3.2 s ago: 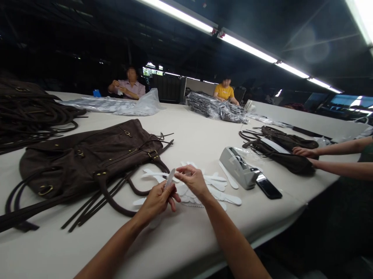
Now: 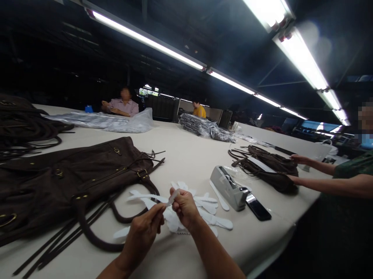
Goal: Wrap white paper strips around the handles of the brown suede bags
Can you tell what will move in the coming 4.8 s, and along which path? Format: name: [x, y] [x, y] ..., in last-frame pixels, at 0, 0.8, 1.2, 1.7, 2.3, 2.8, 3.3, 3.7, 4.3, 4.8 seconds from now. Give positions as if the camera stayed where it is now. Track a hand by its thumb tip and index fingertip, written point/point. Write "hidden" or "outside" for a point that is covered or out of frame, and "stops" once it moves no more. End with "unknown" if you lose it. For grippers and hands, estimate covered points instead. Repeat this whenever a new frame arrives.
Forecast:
small bunch of white paper strips: [167, 205] [117, 195] [124, 190] [160, 214] [157, 200] [156, 198] [142, 193] [140, 193] [140, 189] [149, 200]
white paper strip: [220, 196] [220, 196] [220, 196] [221, 207] [222, 221] [217, 171] [152, 193] [160, 197] [149, 200] [147, 219]
left hand: [165, 211]/[169, 208] [123, 194]/[120, 190] [128, 190]/[128, 189] [168, 207]/[166, 204] [163, 203]/[163, 203] [163, 203]/[163, 203] [152, 194]/[154, 198] [150, 193]/[150, 194] [150, 193]/[148, 200] [160, 199]/[159, 209]
right hand: [171, 188]/[176, 199] [139, 243]/[142, 204] [153, 224]/[151, 221] [204, 183]/[202, 183] [222, 203]/[222, 206] [221, 176]/[219, 177] [151, 206]/[161, 209] [161, 204]/[160, 206] [175, 189]/[173, 197] [182, 188]/[187, 186]

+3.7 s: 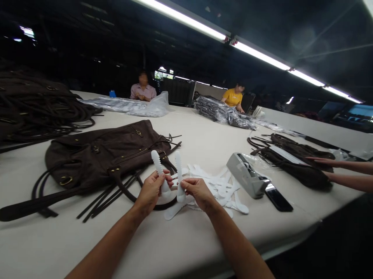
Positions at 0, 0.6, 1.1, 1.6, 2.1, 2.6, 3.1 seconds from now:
small bunch of white paper strips: [160, 171] [160, 168] [169, 179] [175, 185] [175, 183] [176, 184] [173, 184]
white paper strip: [180, 177] [169, 178] [168, 195] [186, 183] hidden hidden hidden
left hand: [169, 173]/[169, 173] [169, 172]/[167, 179] [179, 179]/[177, 188] [184, 181]/[185, 192] [186, 187]/[183, 195] [183, 184]/[182, 191] [180, 180]/[180, 186]
right hand: [180, 183]/[178, 185] [192, 172]/[189, 178] [199, 171]/[204, 170] [187, 178]/[187, 181] [187, 176]/[184, 178] [198, 170]/[194, 169] [211, 264]/[203, 255]

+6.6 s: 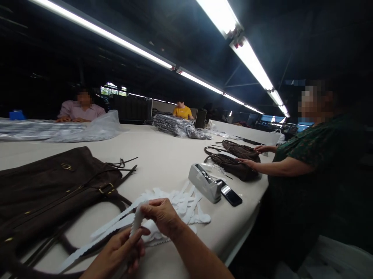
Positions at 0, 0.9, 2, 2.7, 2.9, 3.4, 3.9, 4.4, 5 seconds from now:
small bunch of white paper strips: [135, 229] [103, 224] [118, 232] [132, 227] [102, 216] [134, 229] [116, 223] [123, 229] [121, 227]
left hand: [144, 228]/[146, 236] [111, 214]/[117, 224] [127, 220]/[134, 230] [140, 222]/[145, 228] [114, 213]/[119, 220] [141, 224]/[142, 238] [123, 218]/[124, 227] [132, 223]/[131, 228] [133, 223]/[132, 232]
right hand: [140, 209]/[142, 213] [173, 185]/[179, 179] [154, 201]/[153, 196] [144, 203]/[142, 215] [172, 184]/[173, 185] [140, 207]/[137, 212] [179, 184]/[184, 178] [201, 220]/[205, 215] [195, 181]/[202, 189]

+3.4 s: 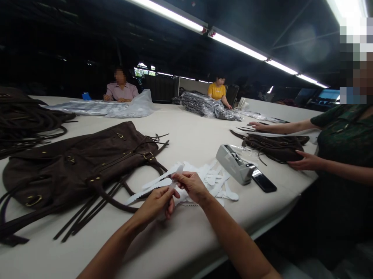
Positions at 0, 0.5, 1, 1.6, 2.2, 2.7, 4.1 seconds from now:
small bunch of white paper strips: [171, 189] [158, 181] [163, 187] [161, 185] [162, 190] [149, 176] [169, 191]
left hand: [177, 186]/[177, 197] [163, 179]/[163, 186] [169, 184]/[168, 188] [170, 184]/[169, 190] [173, 185]/[175, 186] [154, 172]/[160, 173] [176, 192]/[176, 201]
right hand: [176, 173]/[173, 177] [209, 160]/[213, 155] [228, 195]/[232, 192] [227, 159]/[232, 168] [201, 152]/[203, 156] [162, 177]/[163, 181] unknown

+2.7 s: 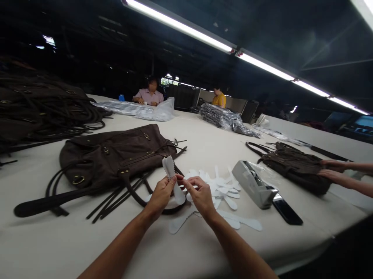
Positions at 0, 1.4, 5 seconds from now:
small bunch of white paper strips: [173, 178] [189, 197] hidden
left hand: [179, 175]/[182, 177] [196, 200]/[195, 209] unknown

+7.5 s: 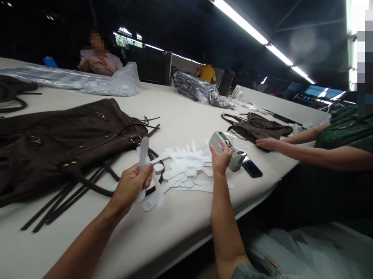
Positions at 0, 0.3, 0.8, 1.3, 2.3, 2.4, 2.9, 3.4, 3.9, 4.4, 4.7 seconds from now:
brown suede bag: [63, 147] [63, 147] [63, 147] [63, 147] [55, 141] [51, 142] [48, 151] [39, 151] [48, 136] [61, 147] [59, 142]
small bunch of white paper strips: [143, 164] [163, 176] [127, 177] [146, 171] [179, 152] [181, 151] [193, 147] [188, 147] [180, 150] [178, 163] [180, 152]
pile of white paper strips: [186, 169] [186, 169] [186, 169] [186, 169] [198, 164] [199, 164] [208, 165] [209, 166] [206, 163] stops
left hand: [155, 163]/[151, 174] [166, 177]/[158, 188] [129, 163]/[128, 166] [142, 185]/[136, 178] [151, 176]/[147, 173] [149, 168]/[144, 166] [154, 185]/[154, 185] [113, 113]/[115, 116] [145, 94]/[147, 101] [166, 182]/[167, 184] [158, 178]/[160, 179]
right hand: [210, 143]/[216, 142] [158, 169]/[154, 162] [195, 146]/[203, 134] [161, 168]/[156, 169] [173, 154]/[172, 156] [179, 152]/[178, 154] [194, 149]/[190, 144] [191, 147]/[188, 143] [178, 152]/[174, 149] [172, 165]/[170, 162] [176, 153]/[177, 153]

